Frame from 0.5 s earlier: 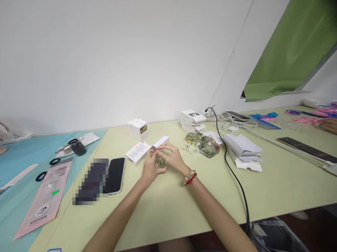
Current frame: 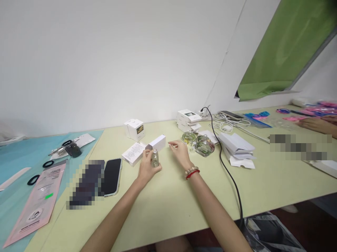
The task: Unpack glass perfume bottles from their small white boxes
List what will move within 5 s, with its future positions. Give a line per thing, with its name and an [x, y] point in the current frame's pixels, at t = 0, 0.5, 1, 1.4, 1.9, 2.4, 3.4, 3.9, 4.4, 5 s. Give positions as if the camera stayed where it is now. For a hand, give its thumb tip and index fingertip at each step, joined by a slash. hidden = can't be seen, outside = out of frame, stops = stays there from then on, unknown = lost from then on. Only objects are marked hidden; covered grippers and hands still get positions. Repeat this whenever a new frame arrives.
round greenish glass perfume bottle: [155, 159] [153, 158] [155, 155] [167, 158] [167, 159] [182, 163] [205, 153] stops
plain white cardboard insert: [157, 144] [157, 144] [157, 144] [157, 144] [157, 144] [157, 144] [157, 144] [157, 144] [155, 144] [171, 133]
left hand: [158, 164]/[156, 151] [153, 161]/[155, 153] [153, 162]/[148, 147] [151, 157]/[150, 150] [150, 158]/[150, 151] [150, 159]/[150, 152] [149, 159]/[151, 154] [151, 160]/[151, 152] [149, 158]/[146, 151] [149, 159]/[150, 153]
right hand: [169, 145]/[168, 143] [177, 150]/[173, 148] [154, 161]/[153, 153] [167, 163]/[165, 155] [165, 168]/[166, 161] [179, 168]/[184, 156] [199, 159]/[213, 149] [196, 154]/[210, 147] [151, 152]/[153, 139] [173, 140]/[175, 134]

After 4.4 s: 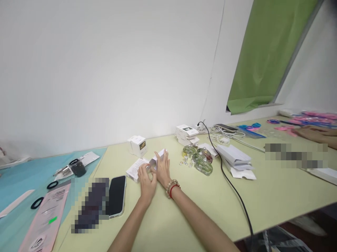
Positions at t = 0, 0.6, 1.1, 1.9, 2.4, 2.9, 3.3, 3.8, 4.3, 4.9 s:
plain white cardboard insert: [158, 158] [170, 148] [234, 143] [236, 154] [239, 157] stops
small white perfume box: [135, 169] [135, 169] [135, 169] [142, 166] [154, 168] [151, 164] [154, 164] [153, 166] [161, 159] [163, 158]
left hand: [153, 173]/[150, 165] [153, 174]/[154, 168] [153, 174]/[154, 168] [145, 172]/[139, 163] [155, 175]/[150, 166] [153, 172]/[146, 161] [156, 173]/[145, 160] [146, 165]/[156, 167] [142, 166]/[155, 170] [143, 168]/[150, 168]
right hand: [155, 167]/[156, 154] [175, 153]/[176, 148] [215, 147]/[228, 147] [219, 153]/[228, 148] [209, 150]/[208, 146] [162, 160]/[159, 160] [162, 155]/[161, 152] [163, 153]/[163, 146] [169, 154]/[168, 152] [170, 158]/[175, 155]

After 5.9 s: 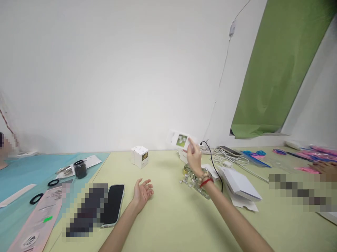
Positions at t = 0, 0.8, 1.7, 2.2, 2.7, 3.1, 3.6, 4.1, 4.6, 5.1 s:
small white perfume box: [182, 141] [190, 144] stops
small white perfume box: [142, 157] [142, 157] [150, 169] [152, 184] [153, 182] [150, 182] [150, 182] [149, 180] [149, 182] [148, 183]
left hand: [144, 180]/[149, 182] [145, 177]/[151, 180] [146, 186]/[140, 173] [153, 189]/[152, 179] [153, 189]/[151, 178] [149, 187]/[148, 178] [149, 186]/[148, 177] [151, 185]/[146, 177] [150, 186]/[149, 178] [152, 190]/[157, 182]
right hand: [189, 148]/[189, 140] [183, 153]/[183, 145] [147, 172]/[156, 163] [148, 191]/[156, 177] [150, 188]/[157, 181] [156, 183]/[155, 181] [153, 183]/[153, 179] [157, 179]/[156, 180] [156, 183]/[155, 180] [157, 191]/[158, 192]

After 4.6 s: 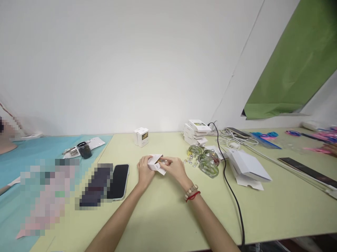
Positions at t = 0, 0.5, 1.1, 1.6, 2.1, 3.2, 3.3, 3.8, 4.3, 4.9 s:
small white perfume box: [154, 162] [153, 164] [150, 162] [147, 160] [146, 160] [150, 157] stops
round clear glass perfume bottle: hidden hidden hidden [159, 161] [157, 158] [173, 171] [174, 173] [172, 170] [173, 169] [165, 167]
gold bottle cap: hidden hidden hidden [162, 161] [164, 157] [177, 152] [176, 152] [184, 154] [185, 157] [186, 157]
left hand: [155, 166]/[153, 158] [157, 170]/[162, 162] [155, 172]/[162, 160] [151, 167]/[157, 154] [148, 165]/[153, 153] [179, 187]/[176, 164] [178, 188]/[177, 166] [170, 179]/[172, 169] [167, 175]/[172, 170] [160, 165]/[161, 161]
right hand: [161, 164]/[160, 161] [162, 171]/[163, 172] [161, 166]/[160, 167] [161, 164]/[159, 161] [164, 159]/[163, 157] [179, 150]/[176, 154] [177, 150]/[174, 154] [180, 154]/[182, 150] [182, 156]/[182, 151] [165, 161]/[161, 161]

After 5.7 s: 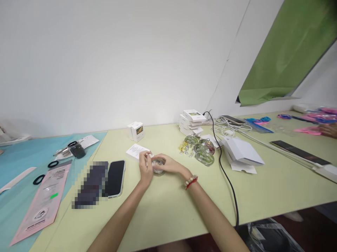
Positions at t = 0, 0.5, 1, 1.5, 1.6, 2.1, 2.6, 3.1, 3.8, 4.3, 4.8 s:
round clear glass perfume bottle: [157, 166] [160, 159] [158, 156] [159, 158] [160, 158] [160, 159] [162, 161] [154, 158] [155, 159] [156, 159] [159, 160]
small clear bottle cap: hidden [161, 147] [161, 144] [163, 145] [164, 145] [178, 142] [175, 151] hidden hidden hidden hidden
left hand: [148, 156]/[150, 154] [146, 156]/[146, 152] [160, 158]/[155, 150] [161, 159]/[157, 153] [161, 159]/[158, 153] [163, 160]/[156, 156] [166, 164]/[164, 155] [154, 156]/[151, 148] [157, 160]/[147, 160] [160, 164]/[149, 163] [165, 166]/[153, 170]
right hand: [155, 167]/[151, 160] [160, 153]/[153, 150] [163, 147]/[154, 146] [164, 146]/[163, 143] [164, 147]/[163, 143] [177, 143]/[177, 141] [176, 153]/[175, 152] [160, 149]/[151, 147] [161, 155]/[154, 148] [164, 156]/[155, 151] [169, 159]/[156, 154]

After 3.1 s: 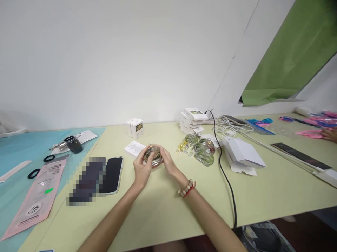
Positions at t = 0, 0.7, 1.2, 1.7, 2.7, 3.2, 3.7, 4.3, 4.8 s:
round clear glass perfume bottle: [153, 156] [155, 158] [155, 158] [158, 160] [151, 168] [158, 174] [159, 176] [167, 153] [200, 164]
left hand: [154, 155]/[150, 146] [156, 159]/[146, 159] [159, 163]/[148, 162] [164, 166]/[152, 169] [142, 168]/[143, 161] [167, 176]/[148, 176] [169, 178]/[150, 183] [152, 156]/[145, 148] [153, 163]/[150, 155]
right hand: [160, 148]/[151, 145] [161, 154]/[154, 146] [164, 155]/[154, 150] [169, 158]/[155, 153] [146, 175]/[149, 160] [167, 178]/[157, 166] [168, 187]/[158, 166] [165, 154]/[166, 142] [198, 165]/[200, 157]

